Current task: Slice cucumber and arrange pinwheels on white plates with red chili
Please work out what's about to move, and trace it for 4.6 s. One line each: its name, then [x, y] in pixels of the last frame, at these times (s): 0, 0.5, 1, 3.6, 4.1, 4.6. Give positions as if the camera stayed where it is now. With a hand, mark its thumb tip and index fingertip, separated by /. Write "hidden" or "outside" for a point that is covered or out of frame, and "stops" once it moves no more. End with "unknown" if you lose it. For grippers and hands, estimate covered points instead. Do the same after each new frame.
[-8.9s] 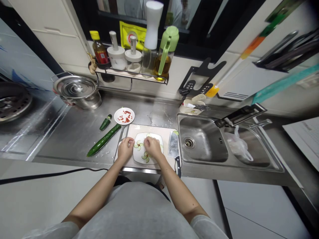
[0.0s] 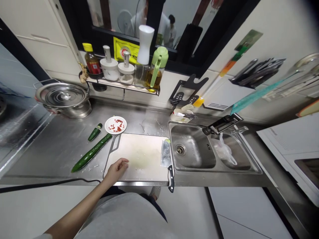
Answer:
white square plate: hidden hidden [228, 220] [147, 127] stops
left hand: [127, 164]/[128, 162] [128, 164]/[129, 161] [130, 165]/[129, 162] [144, 129]/[139, 125] stops

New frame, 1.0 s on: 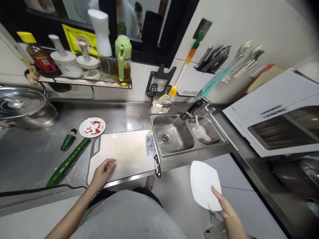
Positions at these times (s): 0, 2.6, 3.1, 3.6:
white square plate: [205, 185] [128, 122] stops
left hand: [115, 163]/[115, 160] [124, 125]/[119, 122] stops

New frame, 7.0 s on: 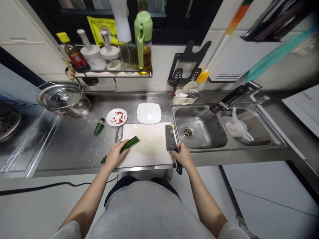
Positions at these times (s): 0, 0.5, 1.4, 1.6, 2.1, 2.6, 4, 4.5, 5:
long cucumber: [120, 149] [126, 150] [126, 150] [125, 151] [126, 150] [126, 149] [128, 149] [128, 149] [129, 152]
black-handled cleaver: [172, 145] [171, 143] [161, 138] [151, 142] [150, 141] [150, 142] hidden [149, 141] [149, 142]
left hand: [128, 148]/[129, 139] [134, 150]/[136, 142] [139, 147]/[141, 142] [141, 146]/[143, 142] stops
right hand: [173, 151]/[177, 147] [173, 150]/[174, 147] [166, 147]/[165, 145] [158, 152]/[157, 150] [155, 155]/[154, 154] [156, 158]/[153, 157] unknown

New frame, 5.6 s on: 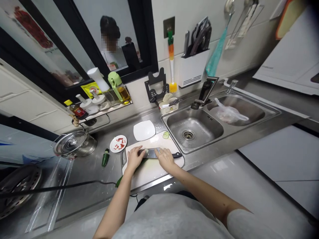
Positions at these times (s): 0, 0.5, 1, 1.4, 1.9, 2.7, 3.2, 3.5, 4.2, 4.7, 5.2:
black-handled cleaver: [155, 153] [155, 153] [156, 152] [152, 150] [147, 155] [146, 156] [147, 157] [148, 157] [148, 158] [149, 157] [159, 156]
left hand: [143, 151]/[142, 147] [140, 146]/[139, 147] [134, 148]/[133, 146] [138, 156]/[139, 154] [143, 160]/[145, 157] [143, 161]/[145, 159] [143, 161]/[145, 158] [143, 161]/[145, 158] [143, 161]/[145, 157] [139, 156]/[138, 152] [147, 154]/[147, 153]
right hand: [160, 154]/[155, 149] [165, 154]/[159, 149] [165, 155]/[162, 150] [159, 157]/[159, 158] [156, 165]/[155, 164] [155, 167]/[153, 167] [156, 168]/[154, 168] [156, 168]/[154, 168] [156, 169]/[154, 168] [159, 163]/[157, 164] [165, 155]/[160, 150]

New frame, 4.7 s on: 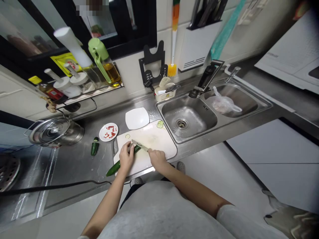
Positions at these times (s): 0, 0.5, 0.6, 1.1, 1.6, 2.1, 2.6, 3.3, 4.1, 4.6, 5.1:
black-handled cleaver: [142, 147] [153, 146] [153, 145] [154, 147] [153, 145] [145, 143] [141, 147] stops
thin cucumber slice: [134, 142] [140, 144] [140, 143] [131, 139] [129, 136] stops
left hand: [132, 146]/[131, 141] [140, 144]/[140, 142] [140, 143]/[140, 142] [131, 138]/[131, 137] [128, 135]/[128, 136] [136, 149]/[137, 147] stops
right hand: [153, 153]/[151, 153] [159, 146]/[154, 140] [159, 146]/[154, 140] [164, 149]/[160, 143] [162, 148]/[159, 144] [152, 150]/[152, 150] [149, 156]/[149, 156] [148, 159]/[146, 157] [150, 159]/[148, 158] stops

